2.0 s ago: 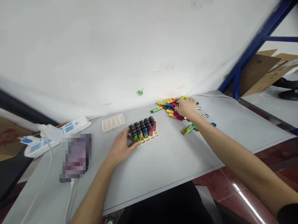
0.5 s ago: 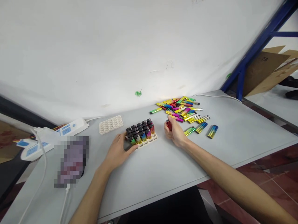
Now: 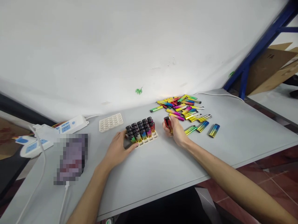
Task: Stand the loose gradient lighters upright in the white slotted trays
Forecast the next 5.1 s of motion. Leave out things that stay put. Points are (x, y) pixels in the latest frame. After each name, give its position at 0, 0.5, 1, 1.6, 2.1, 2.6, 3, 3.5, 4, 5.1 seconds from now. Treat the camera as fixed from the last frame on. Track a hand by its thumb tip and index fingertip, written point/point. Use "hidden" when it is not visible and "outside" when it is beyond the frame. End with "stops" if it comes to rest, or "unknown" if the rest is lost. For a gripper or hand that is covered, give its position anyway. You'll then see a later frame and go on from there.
red and gold lighter: (169, 125) (158, 128) (153, 130) stops
magenta and gold lighter: (176, 116) (176, 116) (176, 116) (174, 116) (171, 118) (170, 120) (175, 122) (174, 122) (161, 128) (133, 142)
right hand: (168, 116)/(165, 127) (156, 130)/(158, 127) (154, 132)/(157, 131) (175, 121)/(177, 119) (169, 114)/(171, 117) (168, 114)/(165, 119) (173, 113)/(177, 125) (172, 113)/(176, 126) (161, 129)/(162, 130) (138, 143)/(145, 145)

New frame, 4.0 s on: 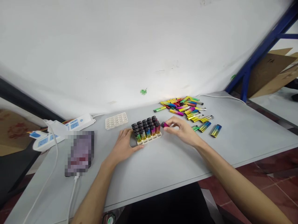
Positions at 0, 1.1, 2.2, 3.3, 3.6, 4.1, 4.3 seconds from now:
magenta and gold lighter: (166, 125) (139, 139) stops
green and gold lighter: (195, 128) (195, 128) (183, 124) (188, 125) (187, 125) (166, 132) (152, 137)
right hand: (165, 126)/(166, 128) (143, 139)/(149, 142) (181, 115)/(177, 127) (185, 116)/(187, 129) (185, 117)/(187, 129) (161, 136)/(163, 133) (150, 140)/(151, 136)

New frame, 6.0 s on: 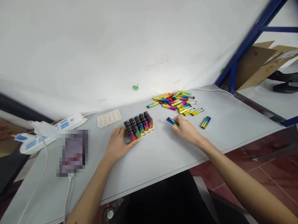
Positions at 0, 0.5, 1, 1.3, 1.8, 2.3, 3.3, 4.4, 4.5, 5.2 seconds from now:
blue and gold lighter: (172, 121) (171, 117) (172, 117) (173, 118) (161, 122) (143, 130) stops
silver and gold lighter: (197, 111) (197, 111) (197, 111) (197, 111) (197, 111) (197, 111) (194, 113) (167, 117) (165, 115) (173, 120)
right hand: (174, 125)/(173, 123) (169, 108)/(171, 121) (171, 108)/(173, 121) (171, 110)/(173, 122) (158, 123)/(157, 124) (144, 132)/(142, 129) (193, 114)/(194, 115) (166, 120)/(166, 122) (165, 116)/(162, 121) (171, 113)/(174, 125)

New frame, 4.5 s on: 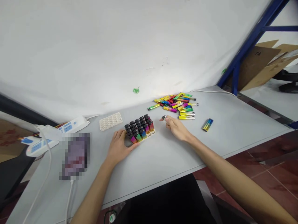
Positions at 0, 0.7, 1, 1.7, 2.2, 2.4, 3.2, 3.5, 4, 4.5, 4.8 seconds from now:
silver and gold lighter: (165, 118) (174, 123) (173, 123) (167, 123) (150, 131) stops
red and gold lighter: hidden hidden hidden hidden hidden hidden hidden (162, 106) (163, 111) (173, 114) (165, 121)
right hand: (166, 119)/(163, 124) (172, 116)/(175, 128) (172, 114)/(174, 128) (167, 119)/(164, 123) (149, 134)/(149, 131) (149, 134)/(149, 131) (161, 111)/(163, 106) (162, 110)/(164, 106) (161, 112)/(165, 112) (173, 105)/(169, 108) (162, 113)/(159, 118)

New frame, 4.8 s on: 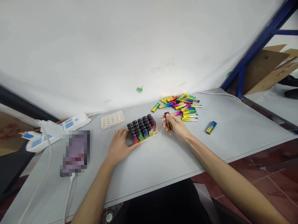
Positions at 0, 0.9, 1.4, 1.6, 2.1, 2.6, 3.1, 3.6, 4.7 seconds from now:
white slotted tray with lighters: (143, 133) (143, 133) (143, 133) (143, 133) (143, 133) (143, 133) (143, 133) (132, 142) hidden
empty white slotted tray: (113, 119) (113, 119) (113, 119) (113, 119) (113, 119) (113, 119) (113, 119) (113, 119) (152, 127)
red and gold lighter: (154, 125) (154, 125) (154, 125) (154, 125) (154, 125) (154, 125) (154, 125) (143, 131) hidden
magenta and gold lighter: (135, 138) (135, 138) (135, 138) (135, 138) (135, 138) (135, 138) (135, 138) (125, 148) hidden
green and gold lighter: (140, 136) (140, 136) (140, 136) (140, 136) (140, 136) (140, 136) (140, 136) (130, 146) hidden
blue and gold lighter: (145, 133) (145, 133) (145, 133) (145, 133) (145, 133) (145, 133) (145, 133) (135, 142) hidden
silver and gold lighter: (150, 131) (150, 131) (150, 131) (150, 131) (150, 131) (150, 131) (150, 131) (140, 138) hidden
red and gold lighter: (168, 122) (171, 121) (171, 121) (169, 122) (162, 124) (156, 128) (155, 128) (145, 135) hidden
left hand: (139, 142)/(132, 134) (139, 142)/(132, 134) (139, 142)/(132, 134) (139, 142)/(132, 134) (139, 142)/(132, 134) (139, 142)/(132, 134) (139, 142)/(132, 134) (129, 151)/(122, 144) unknown
right hand: (166, 114)/(162, 119) (169, 114)/(172, 126) (168, 114)/(172, 126) (168, 116)/(170, 127) (160, 123)/(160, 122) (156, 128)/(159, 126) (156, 129)/(158, 129) (146, 124)/(143, 122) (159, 133)/(162, 130)

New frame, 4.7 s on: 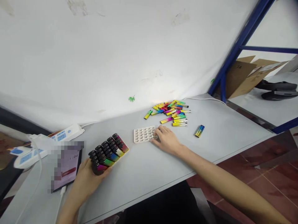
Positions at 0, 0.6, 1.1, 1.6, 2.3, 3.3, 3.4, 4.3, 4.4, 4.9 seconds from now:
right hand: (152, 139)/(155, 136) (156, 135)/(156, 137) (157, 134)/(156, 137) (156, 135)/(159, 140) (156, 135)/(160, 140) (156, 136)/(160, 140) (156, 135)/(160, 140) (159, 130)/(159, 125) (157, 132)/(159, 121) unknown

